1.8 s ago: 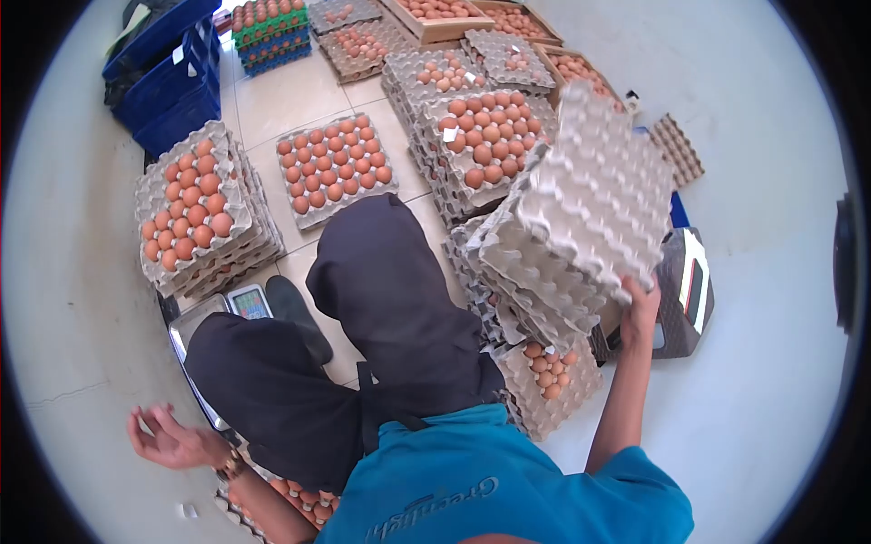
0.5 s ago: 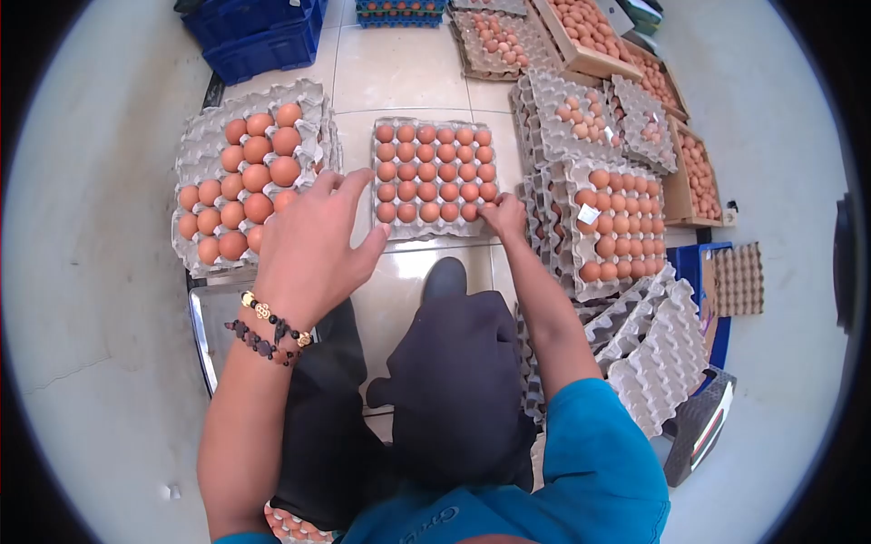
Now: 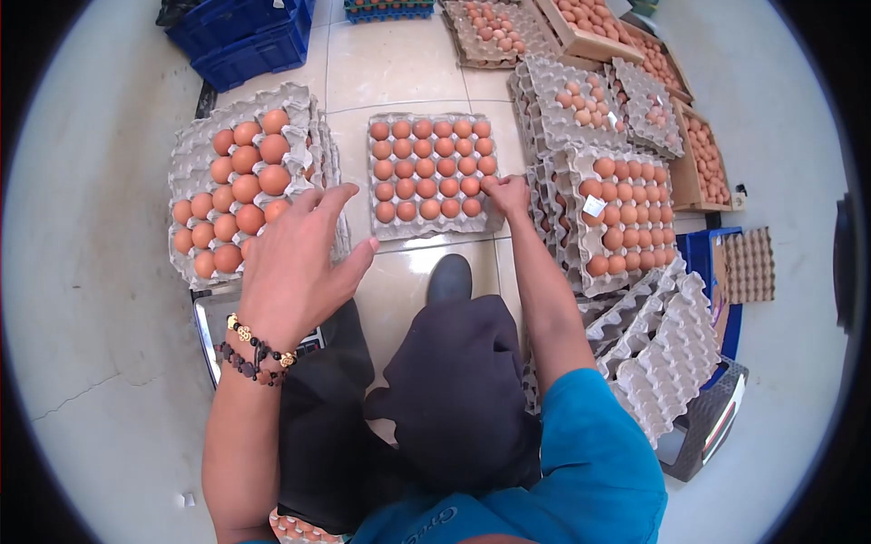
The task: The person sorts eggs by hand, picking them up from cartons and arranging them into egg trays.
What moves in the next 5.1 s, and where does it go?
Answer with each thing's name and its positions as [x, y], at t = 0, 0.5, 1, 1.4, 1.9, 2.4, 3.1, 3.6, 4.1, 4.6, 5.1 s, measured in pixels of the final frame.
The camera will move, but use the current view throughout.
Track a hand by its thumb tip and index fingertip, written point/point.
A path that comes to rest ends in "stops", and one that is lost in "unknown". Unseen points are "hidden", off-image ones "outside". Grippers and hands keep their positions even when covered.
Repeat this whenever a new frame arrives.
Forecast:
brown egg: [489, 185] [492, 172] [253, 234] [185, 498] outside outside outside [144, 310] [173, 229] [200, 177] [200, 177]
brown egg: [498, 198] [505, 191] [363, 205] [235, 399] [291, 254] [261, 326] [229, 367] [220, 296] [278, 198] [203, 285] [164, 296]
left hand: [366, 244]/[347, 193] [371, 242]/[358, 192] [302, 275]/[240, 178] [179, 519]/[171, 485] outside outside outside [149, 334]/[130, 301] [200, 178]/[194, 166] [234, 319]/[186, 249] [177, 295]/[159, 280]
right hand: [486, 182]/[499, 188] [504, 165]/[496, 174] [262, 186]/[282, 210] [181, 414]/[183, 395] [244, 263]/[229, 238] [218, 345]/[205, 306] [213, 385]/[180, 340] [205, 326]/[182, 242] [248, 216]/[260, 143] [186, 319]/[198, 256] [232, 139]/[262, 131]

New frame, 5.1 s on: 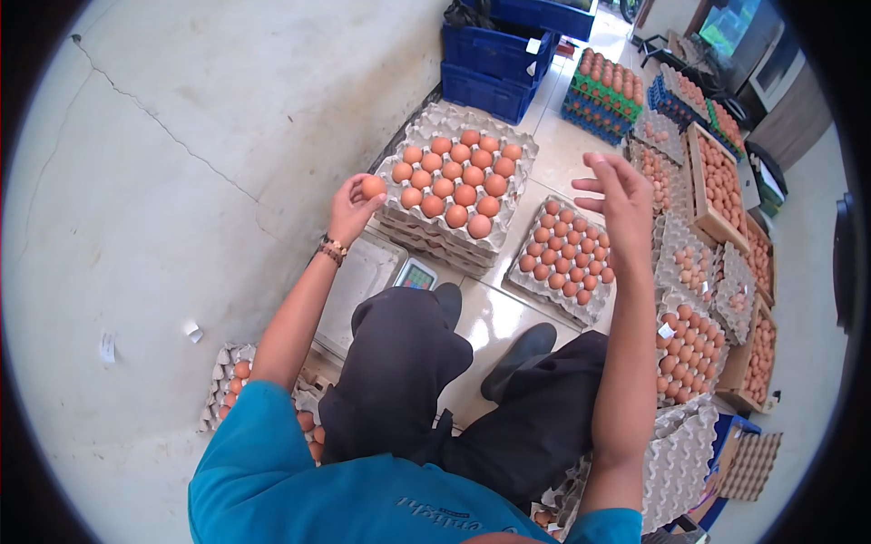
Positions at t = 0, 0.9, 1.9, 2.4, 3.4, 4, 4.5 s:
brown egg: [372, 188] [388, 188] stops
brown egg: hidden [564, 264] [564, 264] [563, 261] [514, 191] [501, 186] hidden
brown egg: [557, 280] [557, 280] [580, 265] [581, 257] [590, 211] [547, 191] [415, 125]
left hand: [383, 195]/[372, 176] [388, 188]/[378, 182] [360, 243]/[347, 224] [362, 246]/[352, 225] [521, 151]/[531, 177] [534, 177]/[538, 180] [420, 133]/[407, 122]
right hand: [594, 155]/[584, 159] [636, 224]/[625, 229] [576, 268]/[573, 269] [560, 270]/[569, 256] [584, 199]/[565, 175] [543, 217]/[567, 184] [572, 214]/[584, 189]

